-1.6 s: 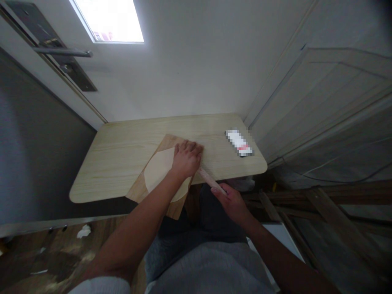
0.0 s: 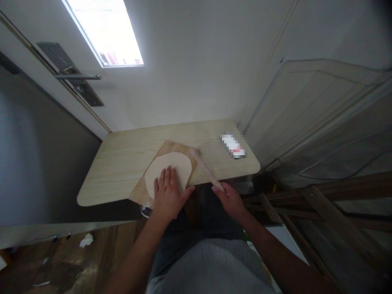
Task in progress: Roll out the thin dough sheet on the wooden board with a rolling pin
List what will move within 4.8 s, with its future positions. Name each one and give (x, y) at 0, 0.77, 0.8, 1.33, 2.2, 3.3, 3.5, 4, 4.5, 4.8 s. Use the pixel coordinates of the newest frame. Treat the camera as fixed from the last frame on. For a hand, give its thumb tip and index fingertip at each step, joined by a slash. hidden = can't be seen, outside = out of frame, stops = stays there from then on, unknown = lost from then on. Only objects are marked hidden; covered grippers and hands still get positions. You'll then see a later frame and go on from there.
wooden rolling pin: (207, 171) (185, 183) (185, 183) (182, 184) (180, 184) (183, 178) (184, 177) (185, 180) (190, 175) (192, 173)
left hand: (190, 185)/(176, 167) (178, 201)/(168, 179) (178, 201)/(168, 179) (175, 203)/(168, 184) (163, 161)/(160, 154) (176, 149)/(174, 149) (175, 148)/(173, 149) (168, 157)/(167, 155) (174, 157)/(173, 149) (177, 153)/(176, 147)
right hand: (213, 188)/(216, 194) (196, 195)/(202, 202) (196, 195)/(202, 202) (195, 198)/(201, 204) (193, 194)/(198, 199) (202, 181)/(206, 194) (203, 180)/(206, 191) (200, 187)/(203, 186) (206, 181)/(207, 179) (207, 176)/(207, 177)

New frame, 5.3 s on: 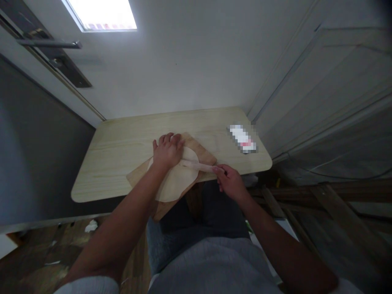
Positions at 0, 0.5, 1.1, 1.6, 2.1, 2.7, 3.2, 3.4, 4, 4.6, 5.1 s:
wooden rolling pin: (196, 165) (195, 169) (196, 165) (196, 162) (196, 160) (195, 157) (195, 156) (195, 155) (196, 153) (196, 155) (194, 173)
left hand: (183, 141)/(181, 136) (180, 147)/(179, 140) (182, 141)/(181, 137) (183, 138)/(181, 135) (183, 135)/(181, 137) (184, 130)/(180, 136) (184, 128)/(180, 135) (185, 128)/(181, 134) (185, 122)/(181, 128) (185, 123)/(182, 131) (179, 155)/(176, 145)
right hand: (214, 167)/(212, 171) (214, 176)/(212, 171) (215, 167)/(214, 170) (216, 163)/(219, 159) (218, 159)/(218, 159) (220, 153)/(218, 159) (220, 150)/(218, 157) (220, 149)/(217, 156) (222, 146)/(218, 152) (210, 157)/(213, 155) (206, 187)/(209, 183)

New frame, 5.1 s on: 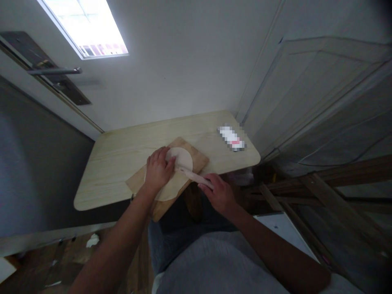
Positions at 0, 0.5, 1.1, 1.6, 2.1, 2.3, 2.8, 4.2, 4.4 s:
wooden rolling pin: (188, 173) (190, 185) (198, 184) (201, 182) (204, 180) (206, 178) (207, 175) (182, 190) (180, 191)
left hand: (174, 158)/(171, 150) (184, 159)/(184, 150) (197, 152)/(198, 145) (203, 151)/(204, 143) (209, 146)/(209, 141) (210, 145)/(209, 140) (212, 136)/(212, 134) (165, 193)/(163, 181) (163, 195)/(162, 185)
right hand: (200, 184)/(203, 181) (198, 202)/(200, 198) (204, 197)/(205, 199) (205, 197)/(208, 202) (208, 194)/(209, 197) (211, 192)/(211, 195) (212, 185)/(212, 194) (193, 208)/(194, 211) (192, 208)/(194, 211)

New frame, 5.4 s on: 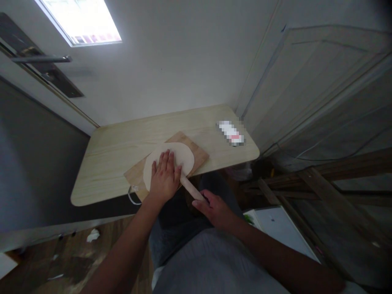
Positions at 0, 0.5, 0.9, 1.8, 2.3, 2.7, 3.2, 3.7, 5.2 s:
wooden rolling pin: (186, 183) (192, 182) (199, 180) (210, 177) (208, 169) (209, 162) (196, 171) (200, 173) (208, 175)
left hand: (179, 168)/(173, 154) (190, 161)/(186, 149) (199, 155)/(196, 145) (218, 147)/(214, 140) (204, 145)/(201, 137) (188, 182)/(184, 163) (176, 188)/(182, 169) (175, 186)/(181, 168) (206, 178)/(196, 154)
right hand: (193, 203)/(195, 203) (197, 202)/(201, 203) (202, 196)/(208, 201) (211, 189)/(214, 193) (211, 183)/(215, 187) (213, 181)/(216, 185) (207, 184)/(211, 188) (212, 187)/(216, 192) (221, 187)/(222, 191)

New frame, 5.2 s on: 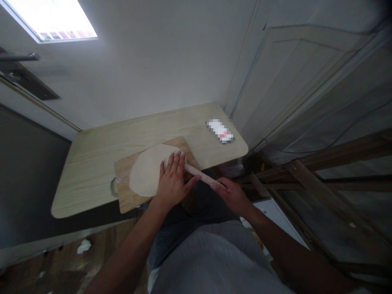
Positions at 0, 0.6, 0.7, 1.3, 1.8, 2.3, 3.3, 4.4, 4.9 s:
wooden rolling pin: (199, 175) (197, 177) (199, 175) (196, 178) (200, 176) (201, 175) (187, 181) (196, 179) (190, 180)
left hand: (197, 178)/(186, 154) (192, 180)/(183, 158) (194, 176)/(185, 155) (191, 182)/(181, 160) (196, 177)/(185, 154) (196, 173)/(187, 152) (170, 153)/(167, 144) (194, 136)/(190, 135) (181, 142)/(181, 139)
right hand: (212, 185)/(213, 189) (208, 192)/(211, 192) (211, 189)/(213, 190) (207, 194)/(210, 194) (211, 193)/(213, 192) (211, 191)/(213, 190) (199, 200)/(202, 202) (202, 200)/(211, 203) (200, 203)/(210, 206)

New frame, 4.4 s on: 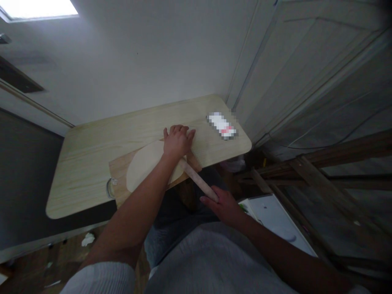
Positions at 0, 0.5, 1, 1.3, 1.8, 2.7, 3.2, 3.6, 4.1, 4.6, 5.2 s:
wooden rolling pin: (195, 177) (190, 179) (193, 178) (195, 176) (198, 174) (203, 171) (197, 173) (198, 168) (200, 166) (199, 172) (204, 167)
left hand: (193, 132)/(190, 131) (180, 139)/(179, 135) (183, 141)/(184, 135) (189, 137)/(189, 131) (194, 135)/(193, 132) (199, 130)/(195, 130) (184, 140)/(184, 135) (177, 154)/(176, 145) (180, 146)/(179, 139) (183, 154)/(182, 142) (192, 138)/(191, 131)
right hand: (202, 199)/(212, 203) (200, 203)/(210, 205) (200, 203)/(209, 206) (202, 200)/(212, 202) (203, 198)/(214, 200) (210, 188)/(213, 189) (208, 190)/(210, 184) (214, 177)/(216, 172) (218, 174)/(220, 170) (215, 178)/(217, 179) (219, 173)/(220, 176)

